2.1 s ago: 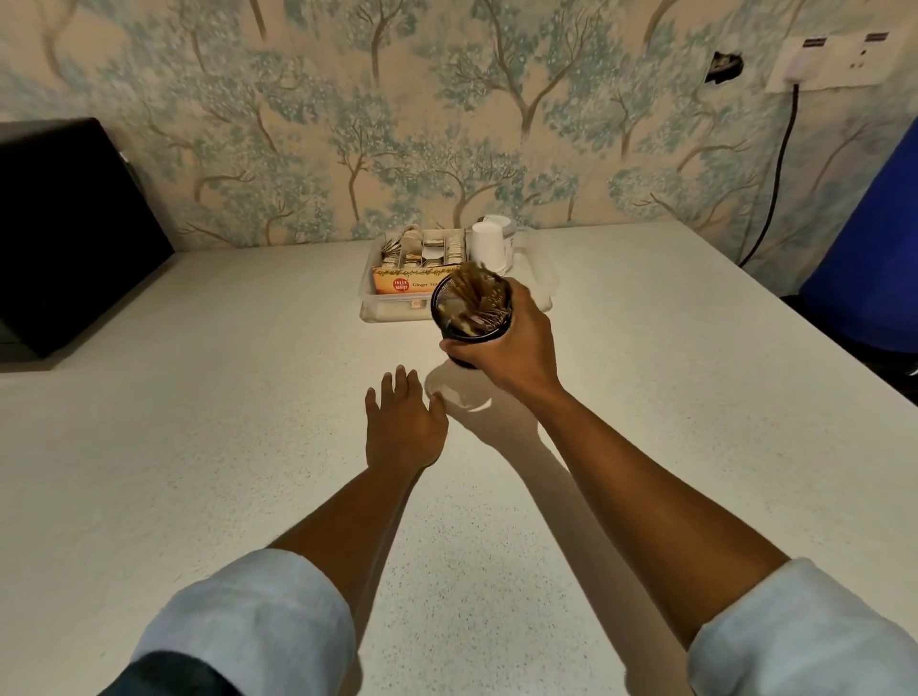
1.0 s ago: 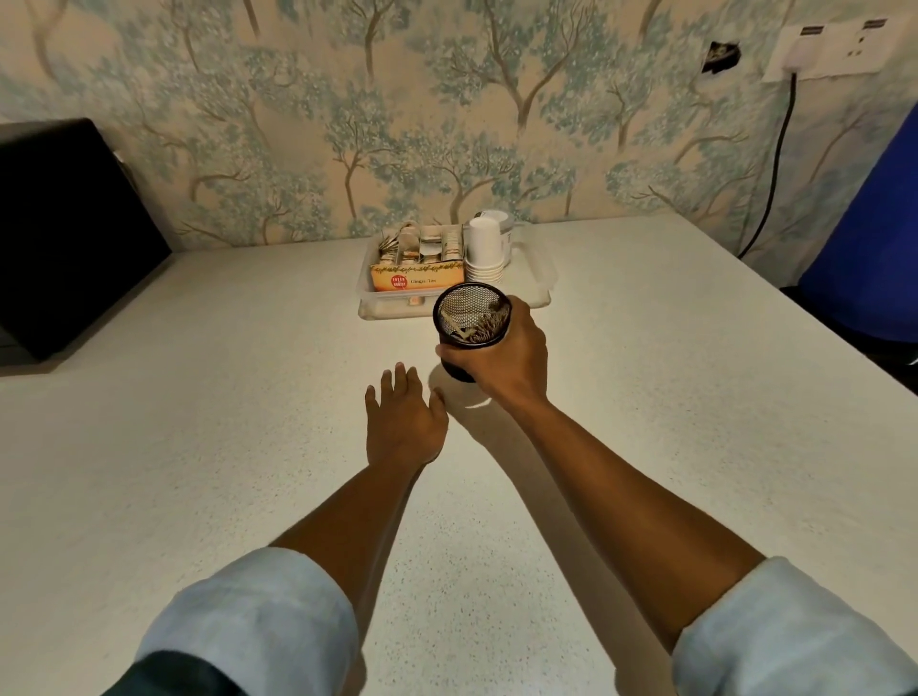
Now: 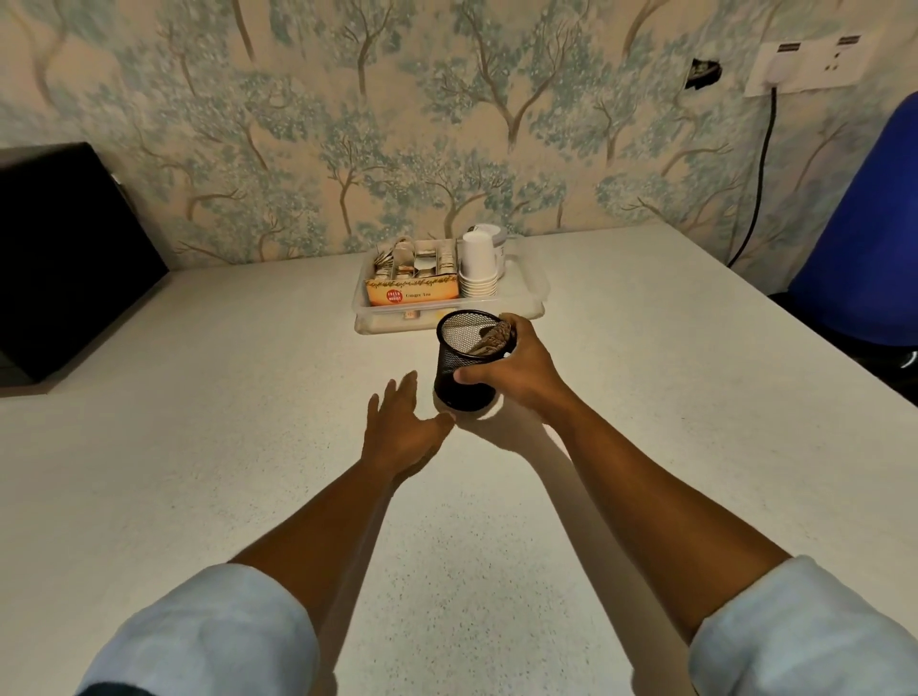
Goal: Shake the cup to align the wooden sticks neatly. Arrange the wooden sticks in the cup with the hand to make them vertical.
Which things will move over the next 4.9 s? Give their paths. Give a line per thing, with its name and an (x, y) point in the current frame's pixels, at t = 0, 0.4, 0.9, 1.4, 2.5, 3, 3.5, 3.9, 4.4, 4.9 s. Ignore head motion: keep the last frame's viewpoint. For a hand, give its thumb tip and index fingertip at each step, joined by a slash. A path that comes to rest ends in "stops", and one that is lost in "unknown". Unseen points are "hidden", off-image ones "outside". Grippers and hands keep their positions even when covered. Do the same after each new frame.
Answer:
black mesh cup: (469, 359) (465, 365) (475, 355) (474, 376) (475, 386) (475, 389) (473, 389) (472, 390) (475, 383) (474, 381)
bunch of wooden sticks: (491, 342) (472, 352) (473, 331) (465, 359) (464, 362) (455, 358) (454, 357) (450, 357) (471, 361) (468, 361)
left hand: (451, 410)/(414, 371) (487, 416)/(465, 364) (502, 400)/(453, 353) (508, 419)/(465, 359) (508, 421)/(457, 366) stops
right hand: (454, 375)/(493, 320) (467, 391)/(478, 325) (455, 378)/(482, 321) (491, 387)/(493, 328) (486, 345)/(485, 345) (469, 369)/(482, 363) (448, 364)/(456, 329) (449, 362)/(432, 343) (471, 343)/(449, 337) (474, 335)/(460, 316)

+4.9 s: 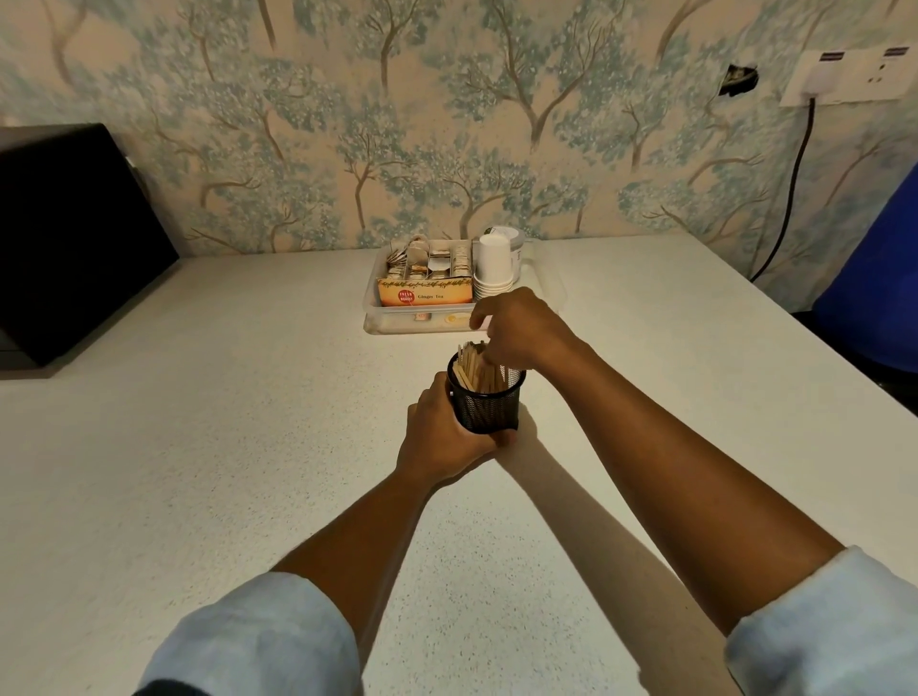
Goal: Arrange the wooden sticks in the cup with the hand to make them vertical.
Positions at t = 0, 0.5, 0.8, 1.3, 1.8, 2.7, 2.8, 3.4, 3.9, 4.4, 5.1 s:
bunch of wooden sticks: (480, 372) (463, 367) (463, 363) (472, 369) (470, 371) (472, 376) (479, 376) (484, 373) (481, 370) (474, 373) (472, 376)
right hand: (488, 346)/(474, 324) (462, 362)/(475, 358) (463, 368)/(474, 348) (488, 362)/(489, 331) (487, 350)/(480, 345) (458, 368)/(449, 356) (461, 365)/(455, 355) (467, 358)/(456, 333) (509, 353)/(511, 351) (484, 352)/(468, 338) (439, 345)/(478, 365)

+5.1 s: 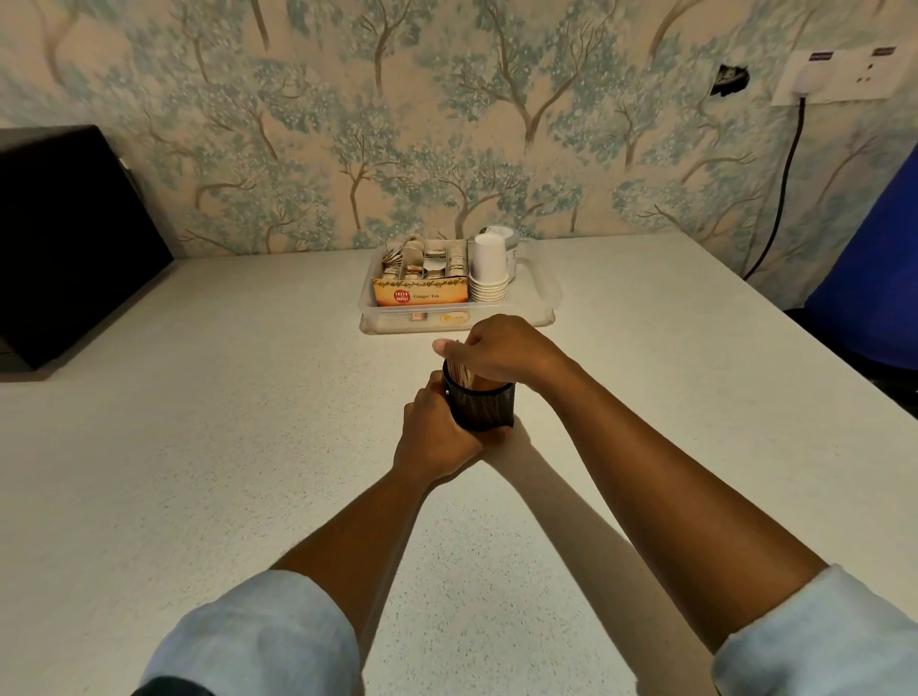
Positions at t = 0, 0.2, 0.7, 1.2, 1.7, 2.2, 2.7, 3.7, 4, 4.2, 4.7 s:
bunch of wooden sticks: (468, 375) (467, 372) (474, 370) (474, 378) (481, 372) (477, 371) (478, 377) (473, 368) (466, 377) (468, 379) (477, 398)
right hand: (435, 343)/(473, 363) (458, 368)/(459, 353) (471, 339)/(462, 334) (453, 365)/(442, 354) (468, 357)/(502, 354) (480, 377)/(496, 363) (470, 349)/(469, 342) (475, 372)/(456, 354) (462, 373)/(438, 355) (462, 371)/(439, 361) (463, 381)/(442, 375)

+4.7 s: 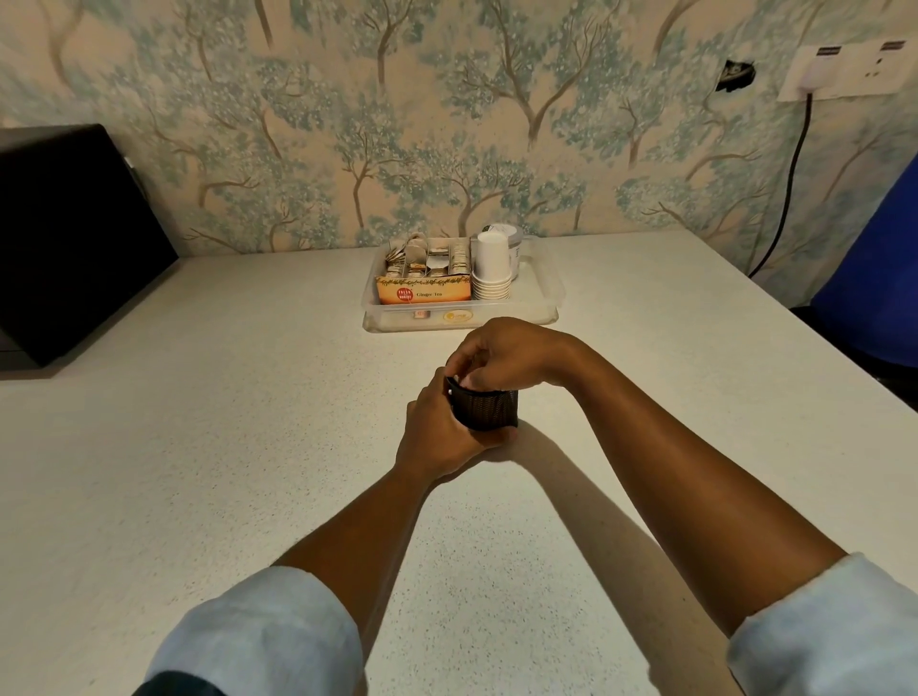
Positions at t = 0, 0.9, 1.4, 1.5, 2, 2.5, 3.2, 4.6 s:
bunch of wooden sticks: (479, 396) (487, 369) (481, 373) stops
right hand: (465, 379)/(444, 373) (473, 316)/(470, 304) (462, 344)/(458, 332) (474, 353)/(463, 351) (473, 363)/(465, 361) (467, 353)/(465, 342) (509, 350)/(502, 340) (498, 352)/(470, 334)

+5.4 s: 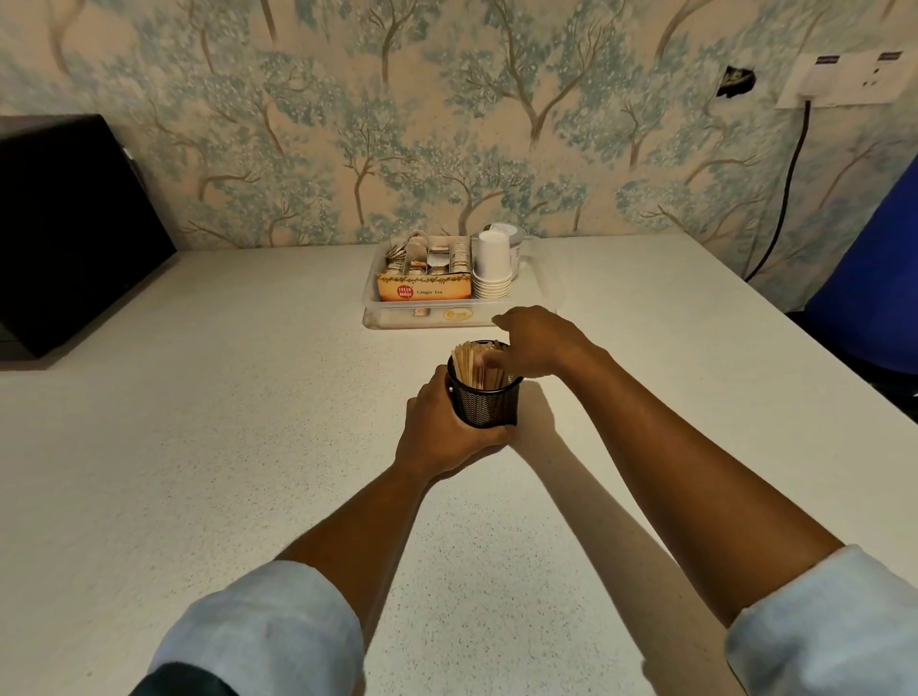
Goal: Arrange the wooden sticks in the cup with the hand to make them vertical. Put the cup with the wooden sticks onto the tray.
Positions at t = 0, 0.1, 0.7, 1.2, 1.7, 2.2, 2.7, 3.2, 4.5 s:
black mesh cup: (483, 387) (483, 390) (482, 396) (481, 394) (483, 388) (484, 388) (488, 383) (511, 303) (526, 270)
bunch of wooden sticks: (478, 366) (476, 366) (469, 373) (470, 370) (482, 367) (483, 365) (487, 358) (513, 276) (526, 250)
left hand: (516, 425)/(464, 364) (514, 427)/(465, 365) (516, 431)/(469, 369) (515, 431)/(467, 367) (518, 426)/(465, 363) (515, 428)/(466, 361) (516, 426)/(471, 365) (504, 406)/(464, 368) (503, 405)/(464, 366)
right hand: (477, 358)/(493, 321) (476, 371)/(498, 350) (462, 363)/(445, 335) (479, 362)/(451, 331) (469, 335)/(482, 311) (469, 400)/(486, 341) (471, 395)/(497, 340) (494, 312)/(520, 273) (510, 271)/(543, 241)

